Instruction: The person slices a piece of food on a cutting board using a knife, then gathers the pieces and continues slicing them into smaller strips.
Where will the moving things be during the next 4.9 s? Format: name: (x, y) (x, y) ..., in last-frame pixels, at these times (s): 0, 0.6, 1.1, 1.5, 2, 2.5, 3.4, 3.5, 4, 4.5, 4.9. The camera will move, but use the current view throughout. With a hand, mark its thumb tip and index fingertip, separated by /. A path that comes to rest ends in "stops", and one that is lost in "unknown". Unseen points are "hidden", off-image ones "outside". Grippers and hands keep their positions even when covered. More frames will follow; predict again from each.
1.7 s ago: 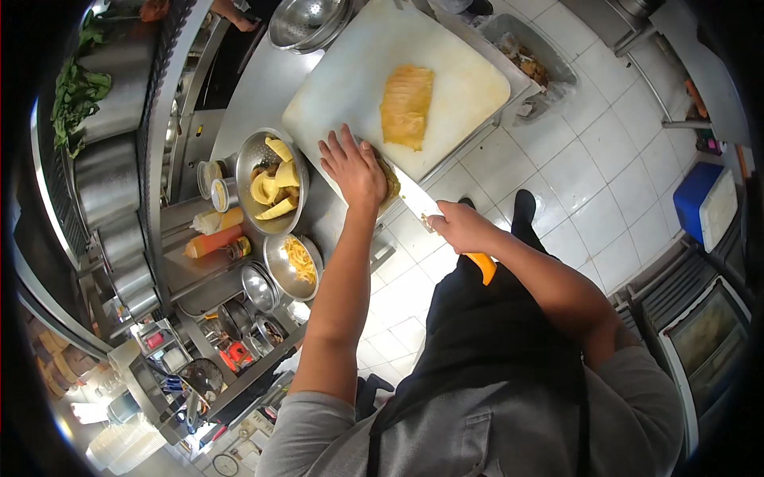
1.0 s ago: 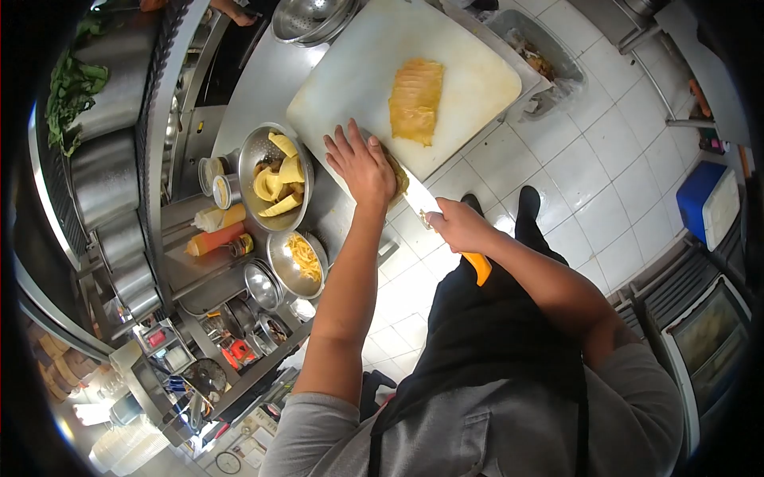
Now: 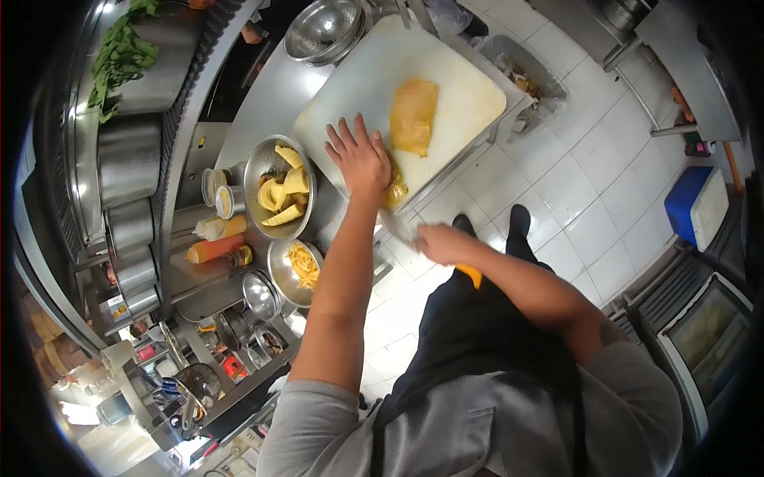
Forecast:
chef's knife with orange handle: (412, 236) (560, 215) (581, 223) (585, 223) (578, 215) (584, 208) (475, 205) (447, 205) (435, 202) (438, 205) (430, 206)
brownish-green vegetable chunk: (348, 153) (348, 153) (348, 153) (348, 153) (363, 156) (364, 162) (381, 192) (389, 191) stops
thin yellow vegetable slice: (395, 187) (390, 195) (406, 164) (413, 140) (409, 140) hidden hidden hidden hidden hidden hidden
left hand: (376, 135)/(356, 116) (380, 185)/(384, 174) (401, 166)/(400, 153) (400, 135)/(396, 123) (367, 171)/(356, 135) (408, 180)/(403, 178) (375, 192)/(358, 168) (345, 167)/(332, 160) (362, 151)/(340, 141) stops
right hand: (414, 241)/(421, 240) (564, 239)/(566, 247) (581, 246)/(580, 253) (583, 247)/(581, 253) (577, 238)/(578, 245) (584, 233)/(583, 238) (486, 226)/(492, 226) (459, 221)/(467, 222) (443, 214)/(451, 220) (443, 213)/(452, 219) (435, 213)/(443, 220)

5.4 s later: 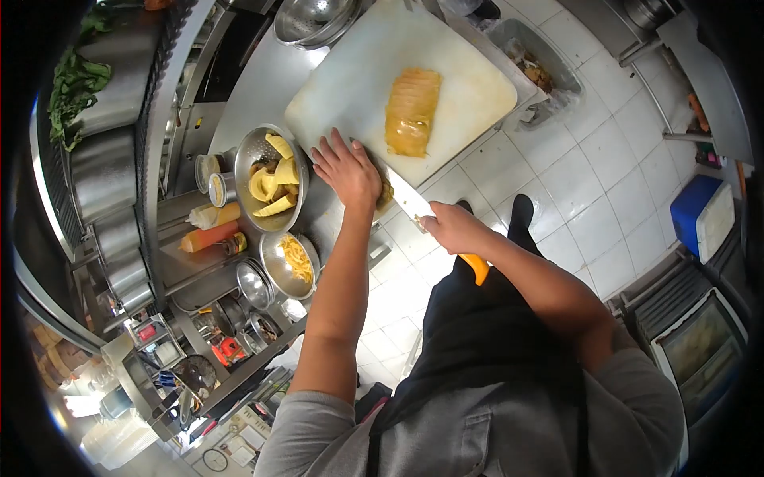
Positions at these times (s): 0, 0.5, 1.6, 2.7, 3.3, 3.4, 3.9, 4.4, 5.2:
chef's knife with orange handle: (421, 211) (413, 213) (402, 249) (578, 227) (525, 211) (502, 213) (427, 200) (425, 199) (421, 206)
brownish-green vegetable chunk: (383, 194) (383, 194) (383, 194) (383, 194) (349, 179) (368, 185) (383, 187) stops
thin yellow vegetable slice: hidden hidden (377, 186) (410, 135) hidden hidden hidden hidden hidden
left hand: (357, 143)/(333, 131) (354, 143)/(331, 131) (352, 126)/(331, 107) (401, 133)/(390, 121) (355, 188)/(348, 153) (373, 195)/(363, 158) (358, 149)/(333, 137) (359, 146)/(332, 134) (361, 143)/(331, 133)
right hand: (423, 218)/(434, 224) (414, 219)/(425, 226) (411, 259)/(419, 255) (577, 254)/(575, 262) (535, 248)/(540, 250) (513, 241)/(519, 243) (435, 214)/(443, 218) (433, 210)/(441, 216) (426, 215)/(434, 221)

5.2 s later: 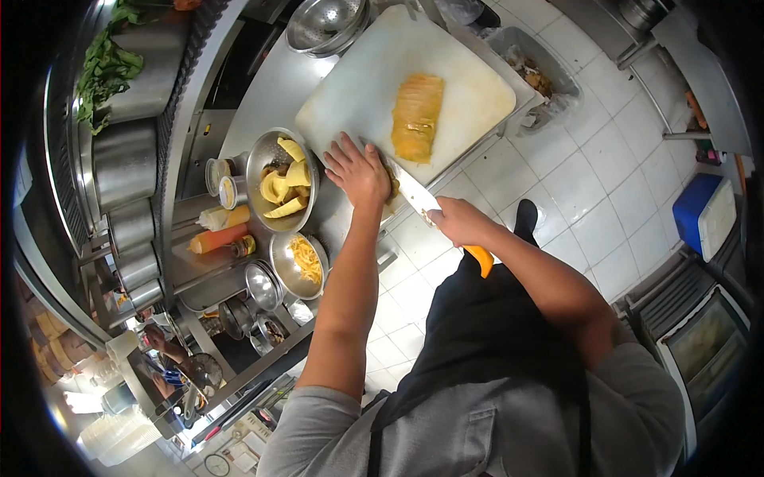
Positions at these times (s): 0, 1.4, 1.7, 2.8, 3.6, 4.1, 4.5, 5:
chef's knife with orange handle: (427, 204) (422, 218) (420, 221) (571, 208) (579, 205) (602, 176) (618, 104) (520, 44)
brownish-green vegetable chunk: (390, 187) (390, 187) (390, 187) (390, 187) (327, 160) (480, 163) hidden hidden
thin yellow vegetable slice: hidden hidden (394, 181) (398, 169) (413, 151) hidden hidden hidden
right hand: (432, 213)/(440, 219) (425, 225)/(433, 229) (419, 231)/(427, 234) (574, 234)/(571, 242) (577, 228)/(572, 229) (600, 196)/(595, 202) (630, 140)/(629, 137) (548, 65)/(551, 59)

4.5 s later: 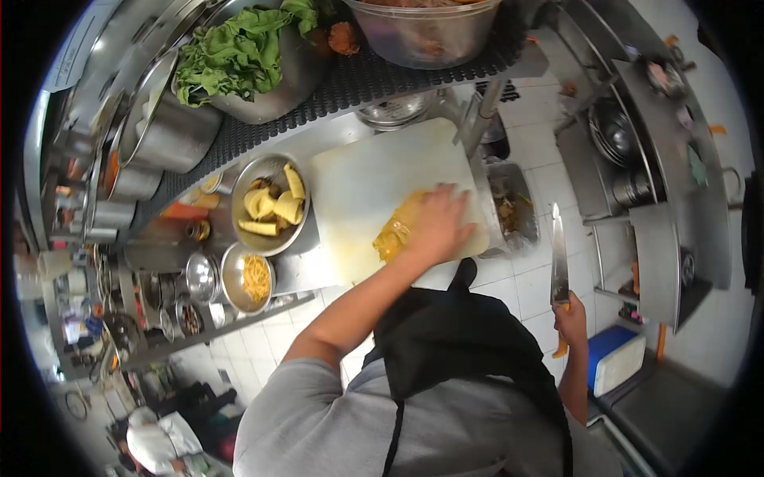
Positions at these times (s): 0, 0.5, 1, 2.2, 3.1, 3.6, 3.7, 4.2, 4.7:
chef's knife with orange handle: (560, 278) (516, 214) (512, 215) (451, 207) (441, 203) (437, 201) (438, 203) (434, 203) (432, 202)
left hand: (474, 227)/(464, 190) (430, 228)/(400, 195) (441, 218)/(425, 188) (434, 219)/(434, 202) (434, 219)/(432, 204) (434, 219)/(431, 204) stops
right hand: (555, 305)/(556, 302) (525, 240)/(531, 234) (523, 238)/(528, 230) (468, 230)/(473, 225) (460, 229)/(461, 222) (457, 224)/(458, 218) (459, 229)/(460, 222) (453, 224)/(456, 217) (453, 223)/(455, 216)

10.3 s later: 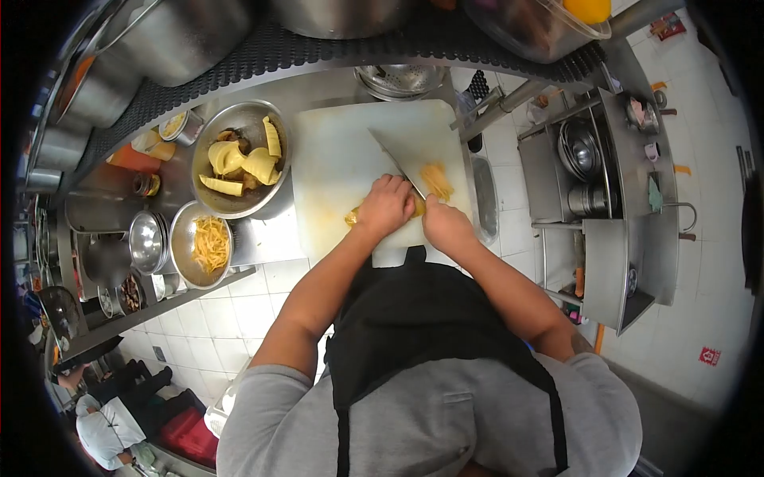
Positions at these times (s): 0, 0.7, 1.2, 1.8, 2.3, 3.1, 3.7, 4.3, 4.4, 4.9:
chef's knife with orange handle: (418, 188) (419, 194) (412, 188) (411, 189) (413, 194) (428, 189) (451, 200) (409, 194) (409, 195) (411, 201)
left hand: (410, 197)/(408, 187) (408, 205)/(407, 190) (409, 201)/(406, 187) (403, 204)/(401, 192) (403, 206)/(400, 195) (419, 218)/(434, 191) (420, 195)/(437, 163) (399, 207)/(398, 194) stops
right hand: (432, 213)/(434, 209) (436, 218)/(437, 214) (429, 213)/(431, 209) (427, 213)/(429, 209) (426, 221)/(430, 216) (448, 212)/(458, 198) (456, 211)/(464, 199) (428, 218)/(429, 213) (430, 219)/(431, 215) (428, 223)/(429, 220)

